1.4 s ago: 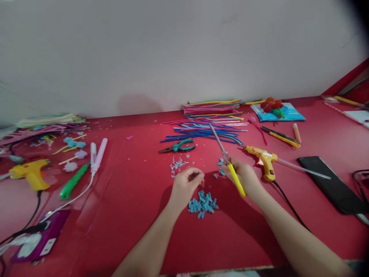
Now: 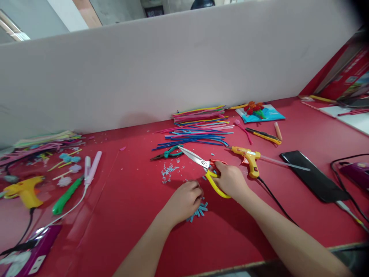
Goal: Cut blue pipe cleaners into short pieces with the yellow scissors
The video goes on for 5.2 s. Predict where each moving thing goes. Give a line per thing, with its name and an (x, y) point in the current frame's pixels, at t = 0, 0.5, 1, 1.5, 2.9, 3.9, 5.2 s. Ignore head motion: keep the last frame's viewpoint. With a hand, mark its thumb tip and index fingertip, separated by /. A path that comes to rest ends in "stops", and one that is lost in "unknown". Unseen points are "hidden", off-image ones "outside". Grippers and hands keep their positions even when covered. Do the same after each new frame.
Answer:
yellow-handled scissors: (206, 165) (204, 174) (205, 170) (199, 173) (197, 176) (197, 176) (200, 172)
short blue pipe cleaner piece: hidden (200, 182) (201, 184) (196, 182) (173, 164) (173, 163) (183, 171)
left hand: (179, 197)/(183, 198) (179, 187)/(180, 187) (176, 184)/(176, 185) (177, 186)/(177, 185) (155, 170)/(156, 169) (154, 170)/(156, 168) (163, 174)/(164, 173)
right hand: (192, 174)/(195, 170) (183, 183)/(185, 184) (184, 181)/(184, 182) (178, 182)/(184, 182) (180, 186)/(189, 182) (180, 187)/(190, 184) (180, 181)/(185, 182)

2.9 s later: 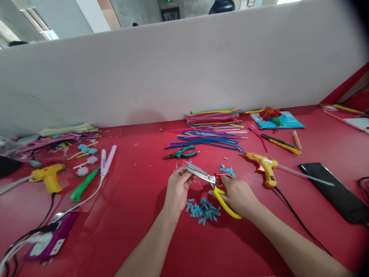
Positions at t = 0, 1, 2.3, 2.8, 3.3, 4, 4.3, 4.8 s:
yellow-handled scissors: (212, 180) (213, 180) (216, 176) (222, 172) (219, 175) (212, 180) stops
short blue pipe cleaner piece: (190, 166) (190, 165) (200, 174) (215, 189) (212, 185) (190, 165) stops
left hand: (172, 170)/(173, 170) (171, 170)/(172, 168) (180, 175)/(180, 174) (193, 187)/(195, 188) (193, 187)/(192, 187) (171, 172)/(172, 169) stops
right hand: (194, 189)/(203, 186) (194, 190)/(204, 187) (195, 183)/(199, 186) (194, 182)/(195, 184) (194, 182)/(199, 185) (194, 189)/(202, 186) stops

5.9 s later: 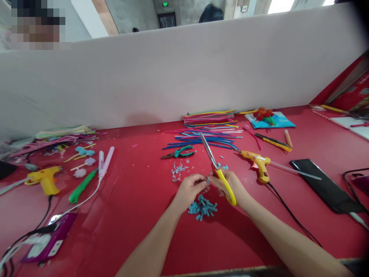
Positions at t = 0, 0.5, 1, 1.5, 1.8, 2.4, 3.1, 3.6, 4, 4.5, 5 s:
yellow-handled scissors: (216, 167) (213, 171) (207, 176) (207, 176) (206, 176) (207, 176) (219, 168) (215, 170) (213, 171) (207, 177) (208, 176)
short blue pipe cleaner piece: (208, 182) (204, 178) (184, 163) (185, 164) (185, 164) (186, 164) (208, 181) (209, 180) (208, 182) (188, 166) (186, 164)
left hand: (188, 182)/(190, 183) (183, 179)/(183, 178) (166, 167)/(167, 166) (167, 168)/(168, 167) (167, 168)/(168, 167) (168, 168)/(168, 166) (188, 181)/(191, 183) (188, 181)/(190, 183) (189, 184)/(189, 183) (172, 170)/(172, 169) (168, 169)/(168, 167)
right hand: (190, 176)/(190, 179) (189, 181)/(197, 182) (189, 186)/(198, 182) (189, 185)/(199, 183) (188, 186)/(198, 183) (188, 186)/(199, 184) (191, 177)/(192, 179) (192, 180)/(195, 180) (192, 179)/(196, 180) (189, 189)/(196, 182) (191, 186)/(199, 182)

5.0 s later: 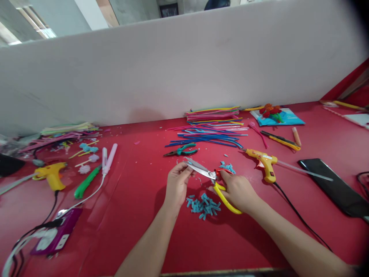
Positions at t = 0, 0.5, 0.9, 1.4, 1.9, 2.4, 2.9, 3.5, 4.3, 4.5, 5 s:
yellow-handled scissors: (212, 175) (213, 176) (213, 176) (215, 175) (220, 170) (229, 163) (224, 169) (210, 176) (209, 177) (209, 177) (214, 171)
short blue pipe cleaner piece: (190, 163) (190, 162) (191, 163) (193, 166) (212, 181) (214, 181) (215, 182) (190, 164) (186, 164) (186, 164) (194, 166)
left hand: (172, 167)/(172, 166) (171, 167)/(172, 165) (172, 167)/(171, 164) (174, 169)/(173, 166) (192, 182)/(192, 182) (194, 182)/(192, 183) (193, 182)/(191, 184) (170, 168)/(170, 168) (167, 168)/(167, 167) (167, 168)/(167, 167) (176, 170)/(176, 170)
right hand: (195, 185)/(203, 181) (195, 184)/(205, 182) (195, 184)/(205, 182) (196, 181)/(202, 181) (194, 179)/(197, 179) (198, 173)/(195, 175) (196, 178)/(197, 180) (191, 184)/(200, 183) (191, 187)/(200, 185) (192, 186)/(201, 185) (194, 178)/(199, 181)

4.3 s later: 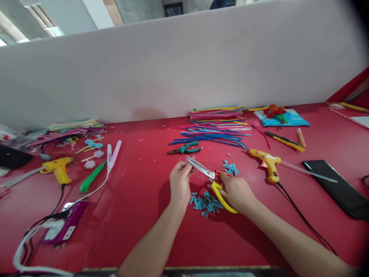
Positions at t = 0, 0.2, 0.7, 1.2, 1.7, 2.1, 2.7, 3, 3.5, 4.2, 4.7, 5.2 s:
yellow-handled scissors: (212, 175) (212, 175) (217, 170) (228, 164) (235, 158) (230, 159) (219, 170) (214, 167) (226, 161) (217, 171) (212, 170) (210, 171)
short blue pipe cleaner piece: (190, 162) (190, 161) (198, 164) (222, 178) hidden hidden hidden hidden hidden hidden hidden hidden
short blue pipe cleaner piece: hidden hidden hidden hidden hidden hidden (218, 180) (214, 181) (221, 177) (213, 179) (191, 158) (188, 158)
left hand: (171, 165)/(171, 164) (171, 165)/(171, 164) (179, 167)/(179, 167) (192, 176)/(194, 178) (184, 175)/(187, 175) (176, 191)/(178, 192) (196, 179)/(194, 176) (191, 176)/(190, 171) (186, 172)/(187, 171) (192, 179)/(194, 180) (174, 164)/(173, 162) (173, 164)/(172, 162)
right hand: (194, 185)/(203, 183) (195, 184)/(203, 183) (197, 176)/(202, 179) (206, 172)/(207, 174) (216, 163)/(220, 166) (214, 167)/(217, 169) (199, 178)/(203, 181) (194, 176)/(197, 178) (201, 171)/(202, 172) (198, 178)/(200, 179) (196, 180)/(203, 177) (195, 181)/(204, 179)

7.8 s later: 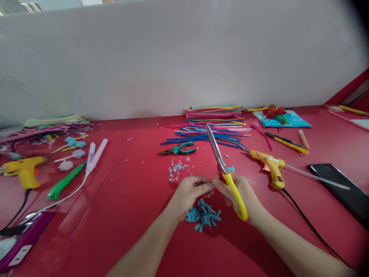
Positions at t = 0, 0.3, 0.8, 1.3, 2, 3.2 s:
yellow-handled scissors: (224, 168) (218, 175) (208, 176) (208, 176) (208, 177) (222, 167)
short blue pipe cleaner piece: (213, 184) (210, 185) (185, 160) (183, 160) (184, 161) (211, 185)
left hand: (192, 184)/(195, 185) (192, 187)/(191, 186) (166, 166)/(165, 163) (165, 166)/(166, 163) (165, 166)/(164, 163) (190, 185)/(193, 188)
right hand: (195, 182)/(197, 183) (194, 186)/(199, 186) (192, 189)/(201, 187) (192, 188)/(202, 187) (191, 189)/(201, 189) (194, 181)/(195, 182)

